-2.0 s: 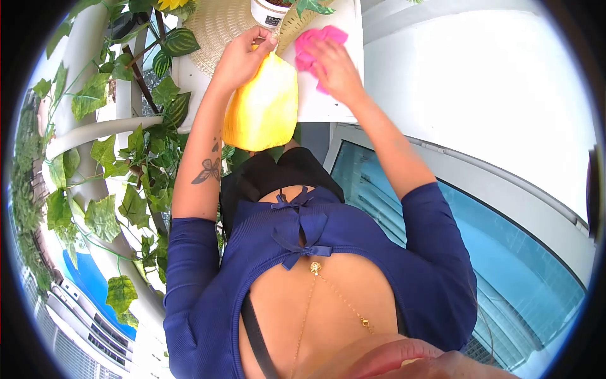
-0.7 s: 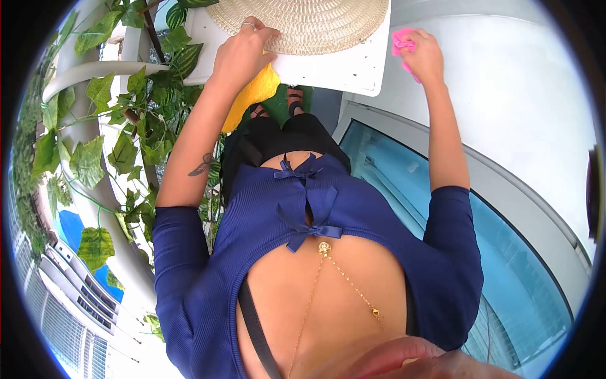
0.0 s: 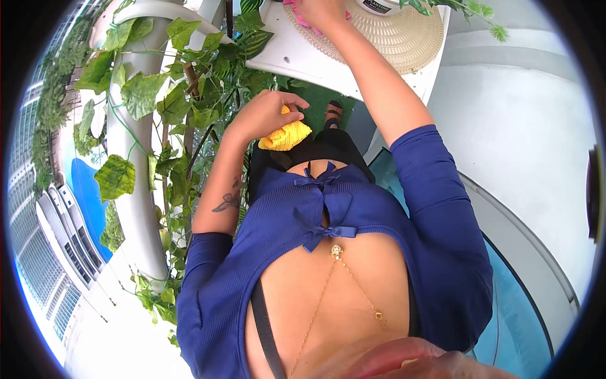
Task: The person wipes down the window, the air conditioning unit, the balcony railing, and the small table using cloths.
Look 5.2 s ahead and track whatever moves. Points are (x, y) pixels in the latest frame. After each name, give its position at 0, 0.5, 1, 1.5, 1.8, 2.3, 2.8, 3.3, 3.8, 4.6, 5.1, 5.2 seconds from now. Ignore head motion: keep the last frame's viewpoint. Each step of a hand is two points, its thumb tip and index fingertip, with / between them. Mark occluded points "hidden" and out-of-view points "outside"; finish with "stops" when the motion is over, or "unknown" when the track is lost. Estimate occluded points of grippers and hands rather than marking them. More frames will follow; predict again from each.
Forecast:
pink cloth: (305, 16) (442, 134) (271, 45) (275, 23) (280, 16) (360, 68) (445, 116) (265, 49) (468, 118) (412, 79) (411, 81) (420, 74)
yellow cloth: (285, 134) (268, 134) (298, 105) (287, 104) (286, 104) (277, 110) (279, 108) (281, 113) (318, 101) (332, 80) stops
round woven placemat: (377, 27) (377, 27) (377, 27) (377, 27) (377, 27) (377, 27) (377, 27) (377, 27) (377, 27) (334, 10) (329, 13) (326, 15)
left hand: (301, 115)/(305, 105) (273, 116)/(276, 108) (279, 75)/(283, 74) (279, 78)/(284, 76) (278, 78)/(282, 72) (271, 86)/(269, 65) (271, 87)/(273, 68) (268, 91)/(269, 71) (344, 68)/(348, 51) (358, 33)/(350, 28) stops
right hand: (301, 1)/outside (426, 105)/(423, 104) (274, 38)/(271, 33) (280, 18)/(281, 17) (277, 11)/(279, 10) (346, 55)/(343, 47) (446, 111)/(442, 100) (286, 63)/(271, 49) (474, 113)/(477, 103) (415, 75)/(417, 68) stops

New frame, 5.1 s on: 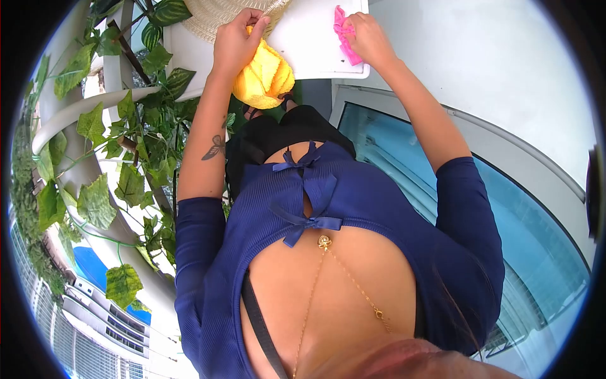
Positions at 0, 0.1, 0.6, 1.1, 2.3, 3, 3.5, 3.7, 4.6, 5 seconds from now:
pink cloth: (346, 37) (352, 27) (356, 26) (352, 31) (353, 65) (348, 60) (343, 68) stops
round woven placemat: (230, 9) (229, 13) (223, 17) (219, 22) (210, 28) (206, 34) stops
right hand: (344, 31)/(348, 28) (347, 29)/(349, 25) (350, 22)/(353, 19) (349, 24)/(353, 24) (353, 60)/(352, 56) (351, 52)/(353, 49) (345, 56)/(348, 51) (346, 57)/(349, 52) (342, 57)/(345, 53) (347, 59)/(349, 54)

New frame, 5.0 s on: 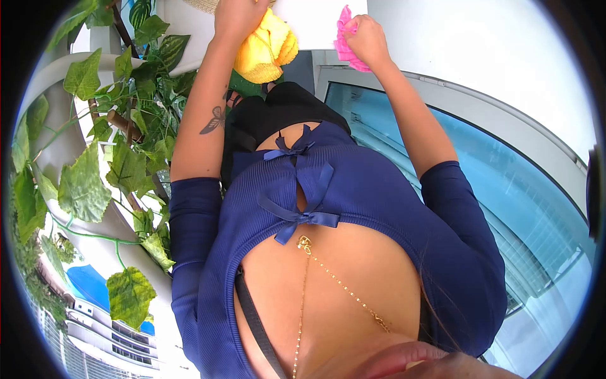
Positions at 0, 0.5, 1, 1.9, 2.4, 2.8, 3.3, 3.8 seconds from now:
pink cloth: (347, 42) (367, 35) outside (392, 33) (415, 64) (305, 32) (315, 36) (392, 7)
yellow cloth: (266, 49) (266, 47) (246, 30) (261, 30) (272, 52) (253, 73) (249, 50) (223, 48)
round woven placemat: (205, 4) outside outside outside outside outside outside outside
left hand: outside outside outside outside (301, 13)/(304, 6) (227, 34)/(238, 10) outside outside
right hand: (347, 31)/(349, 27) (367, 23)/(369, 18) outside outside (415, 56)/(406, 53) (310, 46)/(298, 34) (321, 21)/(306, 11) (392, 5)/outside

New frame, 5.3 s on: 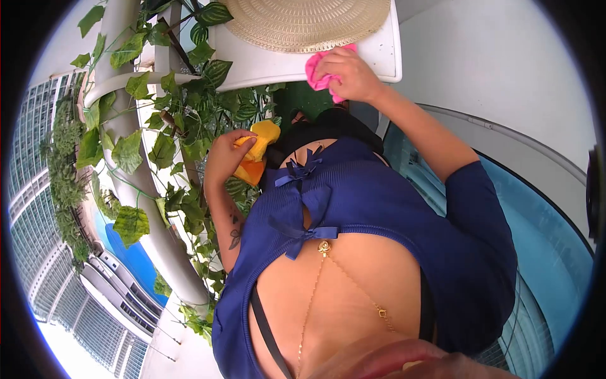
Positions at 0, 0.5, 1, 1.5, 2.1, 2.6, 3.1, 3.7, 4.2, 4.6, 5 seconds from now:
pink cloth: (324, 71) (375, 74) (380, 45) (375, 71) (374, 81) (346, 76) (394, 85) (388, 41) (422, 67) (353, 89) (269, 70)
yellow cloth: (255, 150) (294, 92) (302, 111) (332, 108) (330, 109) (324, 108) (325, 106) (328, 106) (324, 107) (320, 107) (313, 114)
left hand: (253, 137)/(251, 134) (300, 66)/(297, 56) (340, 93)/(337, 91) (335, 71)/(347, 81) (334, 71)/(346, 80) (316, 64)/(343, 77) (314, 62)/(346, 74) (313, 64)/(345, 77) (313, 62)/(346, 77) (303, 60)/(344, 74) (272, 72)/(302, 64)
right hand: (336, 74)/(321, 71) (380, 72)/(378, 58) (387, 41)/(390, 30) (377, 51)/(379, 44) (375, 65)/(375, 57) (357, 69)/(346, 64) (390, 72)/(384, 66) (392, 35)/(392, 33) (409, 55)/(414, 48) (361, 86)/(352, 76) (287, 68)/(275, 61)

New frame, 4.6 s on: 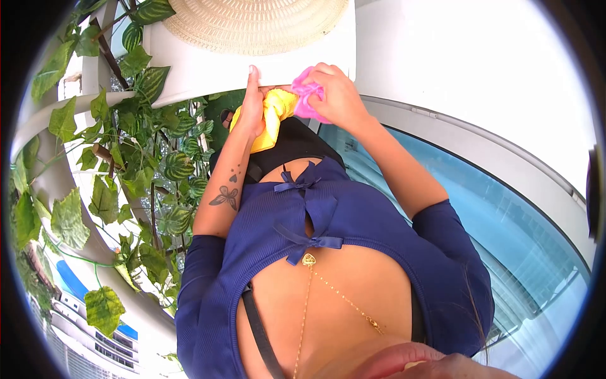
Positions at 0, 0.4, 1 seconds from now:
pink cloth: (309, 95) (217, 78) (319, 75)
yellow cloth: (270, 115) (262, 124) (258, 120)
left hand: (252, 63)/(295, 77) (217, 80)/(248, 67) (223, 73)/(271, 80)
right hand: (317, 92)/(307, 81) (238, 75)/(224, 67) (324, 70)/(314, 54)

